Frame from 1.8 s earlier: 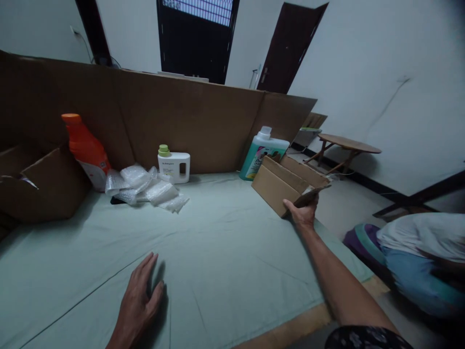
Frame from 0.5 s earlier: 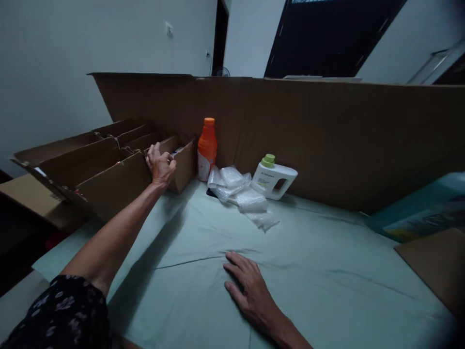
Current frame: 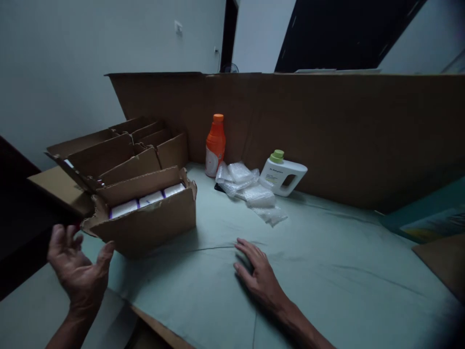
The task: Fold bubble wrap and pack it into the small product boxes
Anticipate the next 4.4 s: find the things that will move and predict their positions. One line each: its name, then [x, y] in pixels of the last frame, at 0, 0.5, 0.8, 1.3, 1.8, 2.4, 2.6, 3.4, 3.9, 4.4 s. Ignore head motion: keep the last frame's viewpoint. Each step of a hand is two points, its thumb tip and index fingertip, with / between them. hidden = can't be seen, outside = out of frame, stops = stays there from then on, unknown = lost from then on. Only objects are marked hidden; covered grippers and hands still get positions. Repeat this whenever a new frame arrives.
cardboard box of white and purple packs: [145, 213] [170, 212] [233, 221] [225, 219] [241, 216] [265, 212] stops
short bubble wrap sheet: [270, 212] [270, 212] [279, 210] [297, 207] [317, 264] [391, 321] [370, 298] [258, 305] stops
left hand: [114, 237]/[74, 221] [158, 237]/[147, 226] [202, 241]/[193, 224] [201, 243]/[191, 231] unknown
right hand: [235, 262]/[230, 244] [209, 236]/[211, 210] [280, 254]/[271, 235] [311, 218]/[303, 218] [368, 321]/[339, 283] [297, 249]/[292, 230] [316, 260]/[315, 251] [301, 255]/[302, 240] [289, 272]/[285, 253] [329, 340]/[318, 318]

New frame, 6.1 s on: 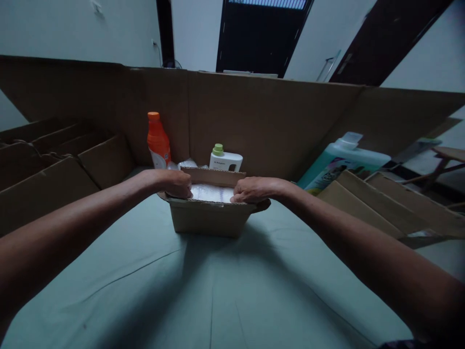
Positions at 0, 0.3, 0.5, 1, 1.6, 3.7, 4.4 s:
cardboard box of white and purple packs: [212, 206] [212, 206] [212, 206] [212, 203] [195, 215] hidden hidden
cardboard box with a wrapped snack: [44, 189] [44, 189] [44, 189] [44, 189] [44, 189] [44, 189] [67, 217]
left hand: [188, 196]/[183, 198] [197, 180]/[188, 187] [210, 187]/[193, 196] [182, 217]/[176, 196] [163, 239]/[157, 218] [197, 260]/[201, 238] [15, 240]/[17, 241]
right hand: [226, 190]/[239, 197] [239, 185]/[245, 189] [231, 193]/[233, 202] [239, 222]/[240, 208] [222, 238]/[226, 227] [224, 293]/[218, 274] [179, 281]/[171, 267]

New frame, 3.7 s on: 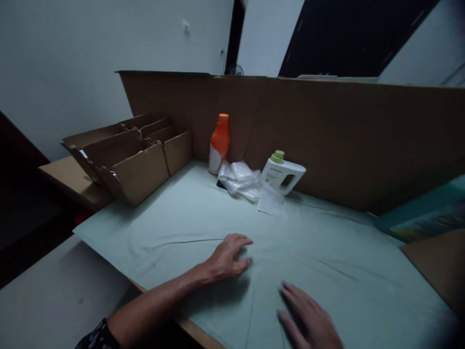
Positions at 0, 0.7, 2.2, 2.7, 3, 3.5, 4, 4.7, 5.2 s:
cardboard box with a wrapped snack: [138, 173] [157, 187] [230, 238] [220, 226] [236, 214] [263, 193] [259, 191] stops
long bubble wrap strip: [242, 174] [242, 174] [290, 166] [314, 253] [314, 253] [314, 253] [315, 253] [255, 270] [250, 260]
left hand: [244, 257]/[250, 239] [137, 193]/[136, 193] [194, 242]/[191, 240] [197, 238]/[192, 229] unknown
right hand: [267, 301]/[261, 281] [224, 269]/[218, 254] [296, 184]/[296, 176] [300, 276]/[300, 246] unknown

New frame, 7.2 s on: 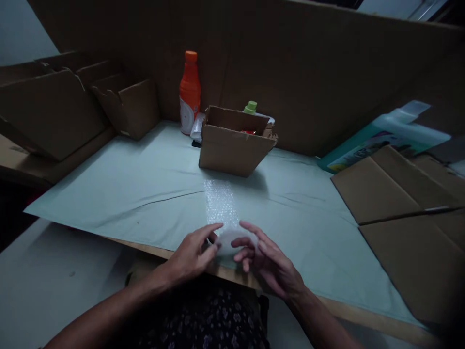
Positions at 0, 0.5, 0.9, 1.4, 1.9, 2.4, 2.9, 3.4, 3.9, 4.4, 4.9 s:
cardboard box with a wrapped snack: [234, 142] [234, 142] [234, 142] [234, 142] [234, 142] [234, 142] [239, 143] [239, 139] [239, 137] [242, 161] [259, 182]
long bubble wrap strip: [224, 221] [222, 218] [219, 216] [219, 214] [218, 204] [226, 233] [271, 186] [268, 181] [266, 176] [264, 173] [264, 173]
left hand: [213, 250]/[222, 225] [209, 227]/[209, 204] [209, 236]/[214, 219] [211, 233]/[216, 215] [208, 213]/[199, 198] [222, 230]/[210, 201] [215, 141]/[223, 133] [214, 147]/[222, 147] [212, 151]/[204, 126] [210, 188]/[199, 165] [229, 195]/[223, 175]
right hand: [257, 241]/[242, 226] [240, 251]/[229, 237] [236, 231]/[228, 226] [229, 231]/[222, 224] [226, 220]/[221, 211] [230, 230]/[224, 216] [273, 190]/[271, 190] unknown

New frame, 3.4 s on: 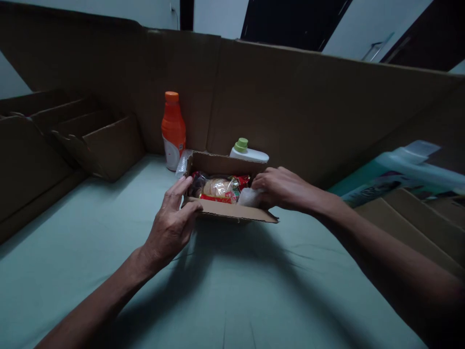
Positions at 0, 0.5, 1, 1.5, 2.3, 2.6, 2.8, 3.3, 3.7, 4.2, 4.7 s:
cardboard box with a wrapped snack: [225, 190] [225, 189] [230, 223] [255, 254] [334, 256] [317, 248] [367, 252] [366, 228] stops
long bubble wrap strip: [268, 265] [264, 249] [261, 237] [261, 237] hidden hidden hidden hidden hidden hidden hidden
cardboard box with red packets: [103, 146] [103, 146] [103, 146] [103, 146] [103, 146] [103, 146] [103, 146] [103, 146] [103, 146] [109, 143] [116, 171]
left hand: [193, 209]/[203, 208] [192, 206]/[182, 175] [186, 273]/[174, 230] [214, 282]/[207, 241] [272, 241]/[277, 227] [269, 238]/[263, 214] [271, 252]/[264, 225] [272, 261]/[279, 248] [262, 315]/[270, 293] [104, 153]/[91, 133] [70, 189]/[71, 188]

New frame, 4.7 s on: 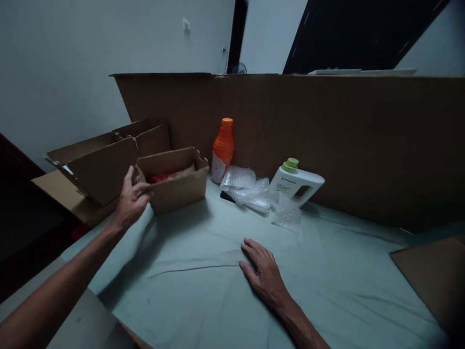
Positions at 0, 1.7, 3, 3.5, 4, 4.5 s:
cardboard box with red packets: [174, 180] [230, 252] hidden [237, 252] [232, 250] [260, 225]
small bubble wrap piece: [287, 213] [333, 265] hidden [323, 263] stops
wide bubble wrap sheet: [238, 178] [238, 178] [240, 175] [364, 246] outside outside
left hand: [153, 190]/[152, 189] [201, 275]/[198, 281] unknown
right hand: [242, 260]/[239, 246] [381, 294]/[358, 282] [247, 170]/[245, 171] [382, 252]/[379, 261] [362, 287]/[355, 271] [299, 273]/[289, 252]

